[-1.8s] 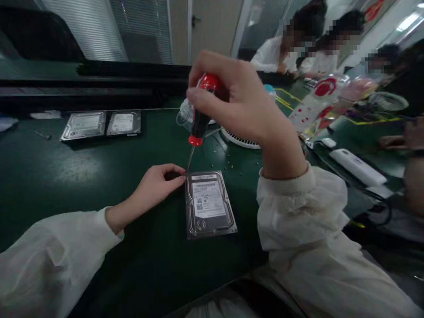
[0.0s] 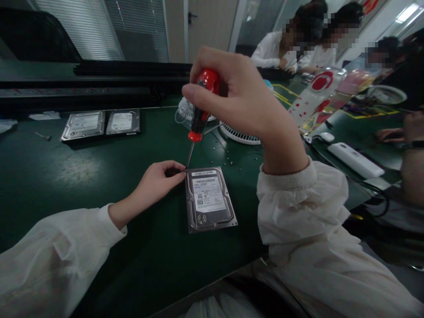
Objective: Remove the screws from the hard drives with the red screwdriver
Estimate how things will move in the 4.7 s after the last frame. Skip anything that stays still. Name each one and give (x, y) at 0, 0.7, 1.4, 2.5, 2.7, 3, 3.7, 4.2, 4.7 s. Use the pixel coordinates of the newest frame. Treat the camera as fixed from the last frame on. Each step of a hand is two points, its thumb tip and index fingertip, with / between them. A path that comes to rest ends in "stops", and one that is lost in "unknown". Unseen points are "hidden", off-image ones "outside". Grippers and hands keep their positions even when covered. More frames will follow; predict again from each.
red and black screwdriver: (198, 124) (202, 124) (202, 124) (243, 83) (265, 82) (249, 143) (275, 143) (291, 159) (275, 188)
left hand: (188, 173)/(187, 171) (188, 172)/(187, 171) (187, 173)/(186, 171) (186, 172)/(187, 170) (187, 170)/(188, 164) (190, 173)/(192, 165) (208, 161)/(209, 162) (208, 238)/(209, 199) (188, 236)/(176, 195)
right hand: (190, 92)/(196, 94) (191, 95)/(199, 96) (205, 108)/(201, 100) (238, 39)/(247, 36) (274, 42)/(283, 47) (258, 118)/(265, 130) (291, 125)/(294, 139) (285, 157)/(301, 163) (267, 192)/(282, 197)

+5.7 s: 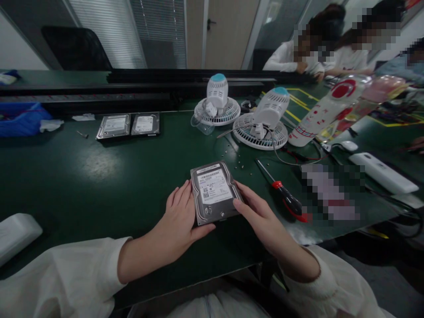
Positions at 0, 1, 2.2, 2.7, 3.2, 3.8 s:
hard drive with square white label: (215, 192) (171, 126) (172, 123) stops
hard drive with rounded white label: (145, 124) (145, 124) (145, 124) (145, 123) (149, 152) (203, 207)
left hand: (212, 223)/(206, 186) (174, 163)/(157, 146) (163, 147)/(153, 135) (154, 135)/(154, 132) (159, 166)/(160, 166) (220, 243)/(220, 224)
right hand: (230, 198)/(225, 183) (173, 118)/(173, 125) (171, 124)/(176, 125) unknown

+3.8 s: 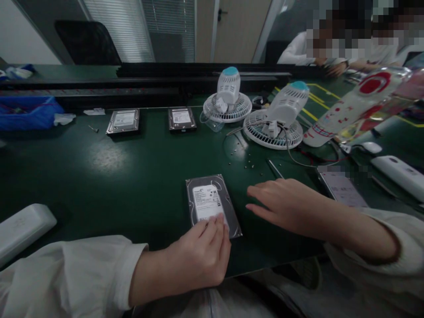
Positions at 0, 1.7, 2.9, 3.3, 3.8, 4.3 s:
left hand: (229, 246)/(229, 226) (193, 173)/(199, 173) (221, 190)/(222, 178) stops

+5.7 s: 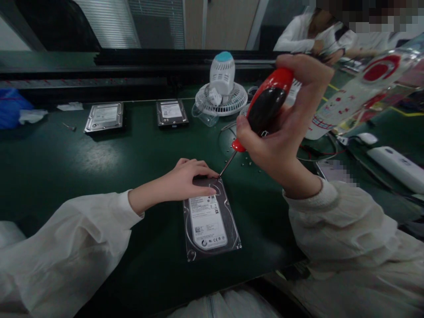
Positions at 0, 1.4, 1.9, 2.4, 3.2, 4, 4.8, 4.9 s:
red and black screwdriver: (258, 117) (259, 116) (261, 116) (258, 118) (251, 135) (250, 128) (255, 130) (257, 131)
right hand: (239, 124)/(274, 63) (237, 126)/(279, 61) (239, 125)/(274, 66) (241, 126)/(272, 64) (246, 113)/(251, 89) (257, 110)/(249, 56) (256, 92)/(247, 89) (267, 93)/(244, 85)

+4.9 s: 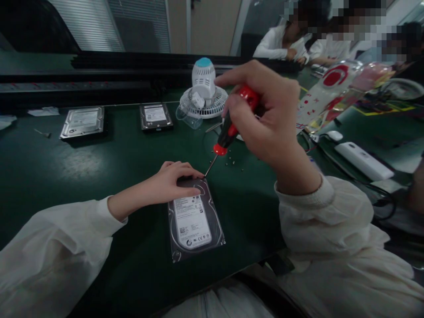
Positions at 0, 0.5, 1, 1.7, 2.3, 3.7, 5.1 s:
red and black screwdriver: (228, 132) (224, 138) (232, 138) (233, 133) (233, 131) (238, 136) (268, 112)
left hand: (201, 190)/(203, 179) (201, 191)/(203, 179) (200, 190)/(203, 179) (201, 191)/(203, 178) (201, 191)/(204, 178) (201, 190)/(203, 177) (199, 158)/(201, 155)
right hand: (231, 98)/(213, 90) (225, 120)/(204, 100) (226, 126)/(222, 105) (234, 124)/(221, 99) (233, 128)/(228, 100) (227, 124)/(236, 114) (262, 83)/(277, 84)

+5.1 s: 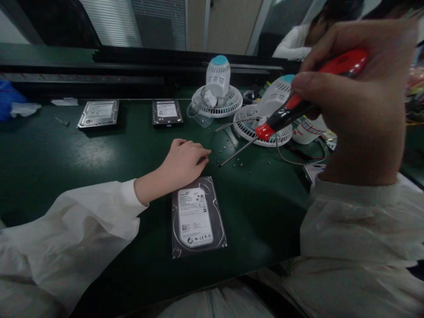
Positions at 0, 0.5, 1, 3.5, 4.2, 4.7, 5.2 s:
red and black screwdriver: (286, 113) (252, 137) (233, 141) (258, 155) (257, 156) (257, 150) hidden
left hand: (207, 157)/(209, 154) (212, 229)/(216, 214) (206, 226)/(220, 206) (206, 221)/(220, 204) stops
right hand: (284, 81)/(300, 83) (249, 144)/(273, 91) (218, 140)/(234, 112) (257, 140)/(251, 127) (251, 145)/(242, 118) (259, 143)/(237, 107) unknown

